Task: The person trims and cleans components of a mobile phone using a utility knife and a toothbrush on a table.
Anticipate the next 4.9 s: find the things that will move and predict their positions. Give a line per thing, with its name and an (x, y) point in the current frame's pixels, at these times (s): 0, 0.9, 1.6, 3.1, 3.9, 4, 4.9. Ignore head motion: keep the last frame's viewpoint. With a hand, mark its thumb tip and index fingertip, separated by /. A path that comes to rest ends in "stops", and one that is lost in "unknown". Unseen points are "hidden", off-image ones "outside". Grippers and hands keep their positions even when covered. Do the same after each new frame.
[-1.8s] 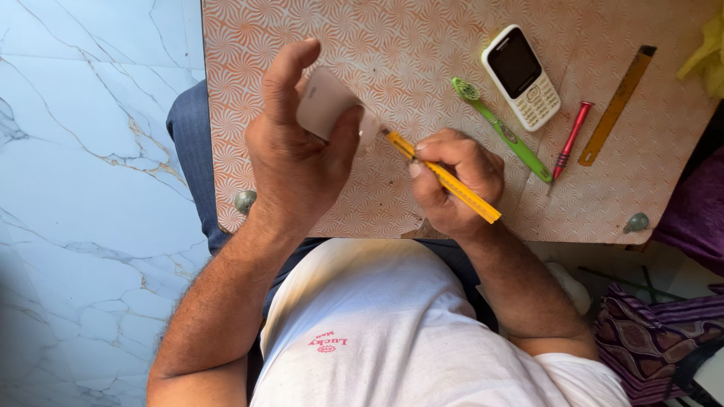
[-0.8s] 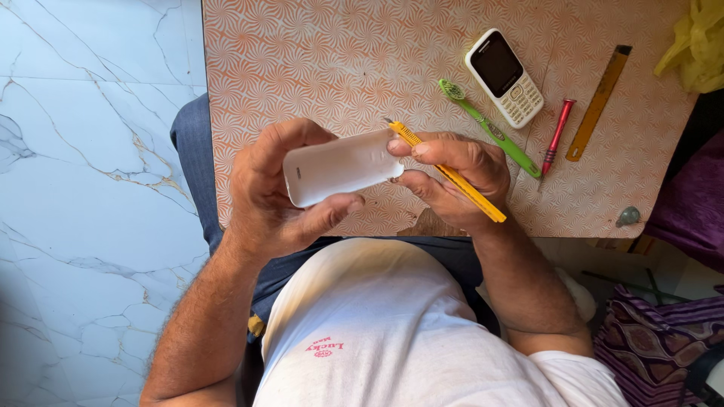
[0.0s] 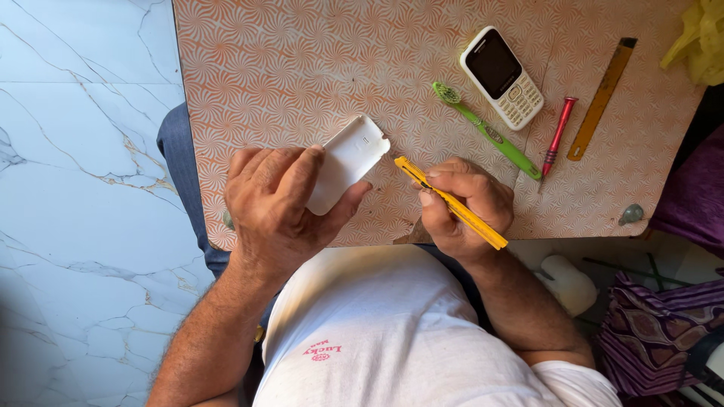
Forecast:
left hand: (366, 183)/(320, 151) (366, 181)/(321, 161) (364, 179)/(317, 161) (365, 181)/(316, 181) (366, 180)/(317, 183) (366, 179)/(318, 176) (368, 176)/(319, 169)
right hand: (426, 184)/(438, 174) (419, 181)/(434, 173) (421, 178)/(436, 171) (413, 187)/(426, 183) (416, 186)/(429, 182) (413, 187)/(425, 184) (415, 178)/(429, 172)

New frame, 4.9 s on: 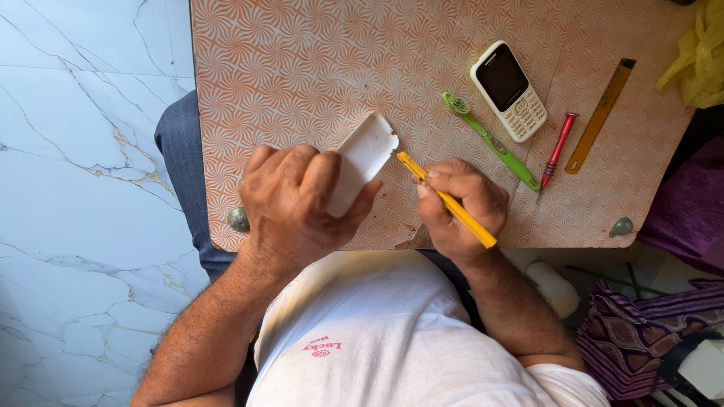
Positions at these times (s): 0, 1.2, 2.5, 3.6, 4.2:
white phone back cover: (359, 165) (360, 149) (361, 144) (359, 141) (357, 137)
yellow utility knife: (446, 199) (439, 192) (444, 206) (486, 174) (486, 174)
green toothbrush: (492, 141) (492, 141) (492, 141) (488, 134) (448, 152)
left hand: (379, 179)/(332, 171) (358, 170)/(346, 157) (332, 171)/(343, 143) (334, 150)/(334, 137) (326, 148)/(335, 133)
right hand: (423, 183)/(439, 176) (417, 176)/(432, 172) (419, 183)/(434, 178) (499, 155)/(514, 144) (465, 169)/(461, 167)

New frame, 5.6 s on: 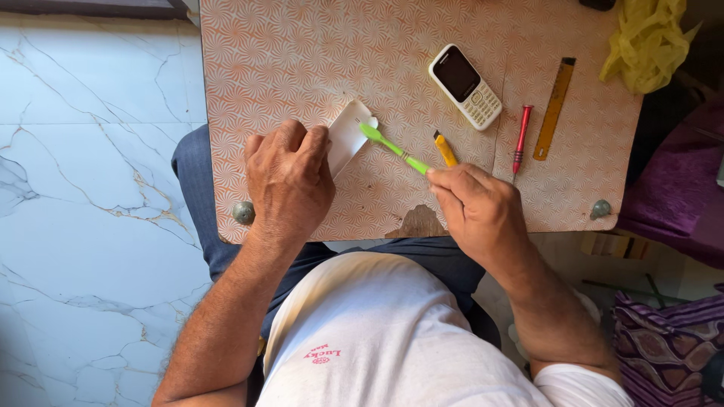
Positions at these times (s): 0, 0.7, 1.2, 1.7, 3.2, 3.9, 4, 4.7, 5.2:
white phone back cover: (345, 139) (346, 137) (347, 135) (345, 138) (336, 78) (347, 74) stops
green toothbrush: (411, 161) (413, 147) (403, 136) (387, 141) (509, 94) stops
white and lime keypad phone: (465, 87) (465, 87) (465, 87) (465, 87) (458, 105) (390, 153) (383, 148) (354, 169) (359, 169)
black and silver phone battery: hidden hidden hidden hidden hidden (386, 159) (378, 155) (344, 176) (352, 177)
left hand: (322, 148)/(326, 139) (322, 145)/(327, 139) (324, 145)/(325, 138) (325, 144)/(324, 136) (322, 81)/(310, 63) (391, 147)/(387, 139) (383, 132)/(389, 130) (315, 146)/(362, 142) (322, 153)/(369, 147)
right hand: (431, 179)/(434, 171) (431, 176)/(431, 170) (421, 162)/(425, 154) (407, 162)/(408, 151) (444, 130)/(458, 102) (411, 168)/(382, 160) (391, 187)/(388, 169) (405, 161)/(419, 124) (410, 140)/(411, 129)

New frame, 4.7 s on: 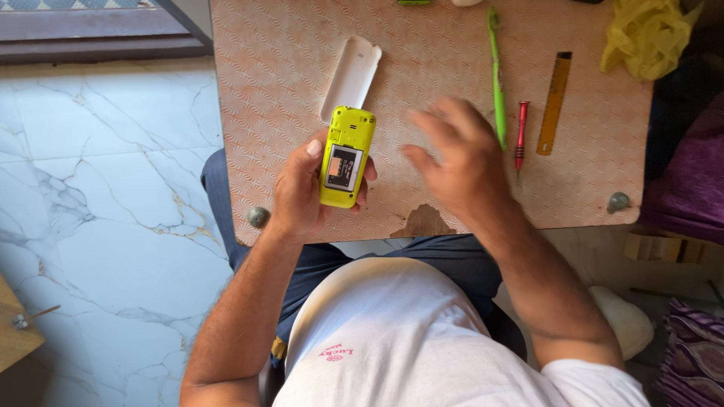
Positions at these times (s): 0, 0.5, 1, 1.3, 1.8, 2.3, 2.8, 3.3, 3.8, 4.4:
white and lime keypad phone: (346, 157) (351, 157) (354, 156) (351, 155) (353, 161) (354, 157) (354, 157) (349, 160) (374, 165) (385, 107)
black and silver phone battery: (343, 168) (350, 168) (351, 168) (349, 168) (351, 173) (349, 178) (353, 176) (392, 145) (415, 141) (426, 142)
left hand: (313, 140)/(359, 137) (319, 145)/(366, 141) (328, 142)/(367, 146) (330, 143)/(364, 142) (333, 145)/(366, 155) (330, 142)/(365, 150) (329, 141)/(366, 148) (348, 161)/(363, 143) (380, 171)/(370, 134) (382, 118)/(369, 99)
right hand: (402, 153)/(412, 116) (401, 130)/(400, 119) (359, 181)/(367, 154) (357, 180)/(363, 154) (353, 187)/(371, 168) (353, 184)/(367, 168) (354, 182)/(371, 162) (408, 132)/(394, 120) (428, 127)/(414, 118) (440, 127)/(425, 119)

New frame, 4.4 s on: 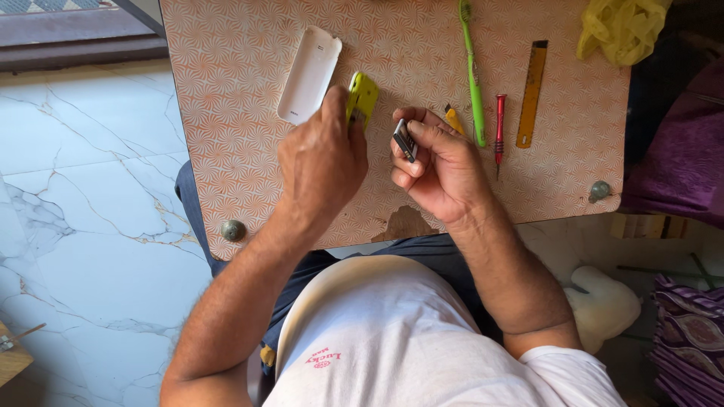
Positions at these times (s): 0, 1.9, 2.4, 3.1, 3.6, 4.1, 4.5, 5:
white and lime keypad phone: (360, 107) hidden hidden (379, 87) stops
black and silver phone battery: (405, 140) hidden hidden (339, 145) (357, 170) (403, 187) (421, 179) (422, 191)
right hand: (418, 124)/(402, 117) (367, 148)/(359, 155) unknown

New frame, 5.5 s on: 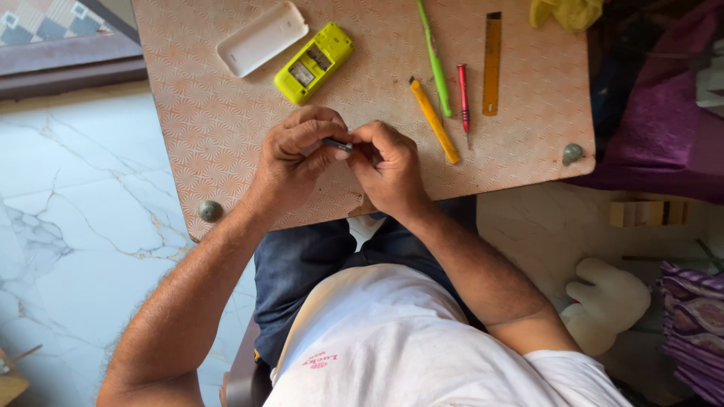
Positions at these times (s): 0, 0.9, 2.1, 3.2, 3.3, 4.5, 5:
yellow utility knife: (434, 120) (423, 122) (445, 172) (419, 183) (418, 182) (417, 181) (409, 190)
black and silver phone battery: (337, 145) (344, 134) (351, 151) (348, 150) (345, 147) stops
left hand: (350, 154)/(346, 136) (346, 141)/(346, 129) (344, 151)/(351, 140) (357, 160)/(343, 113) (355, 159)/(341, 111) (355, 160)/(333, 117) (353, 158)/(331, 121)
right hand: (348, 147)/(351, 139) (407, 130)/(419, 110) (427, 166)/(420, 129) (382, 159)/(384, 147) (381, 160)/(381, 149) (376, 155)/(382, 142) (369, 165)/(372, 151)

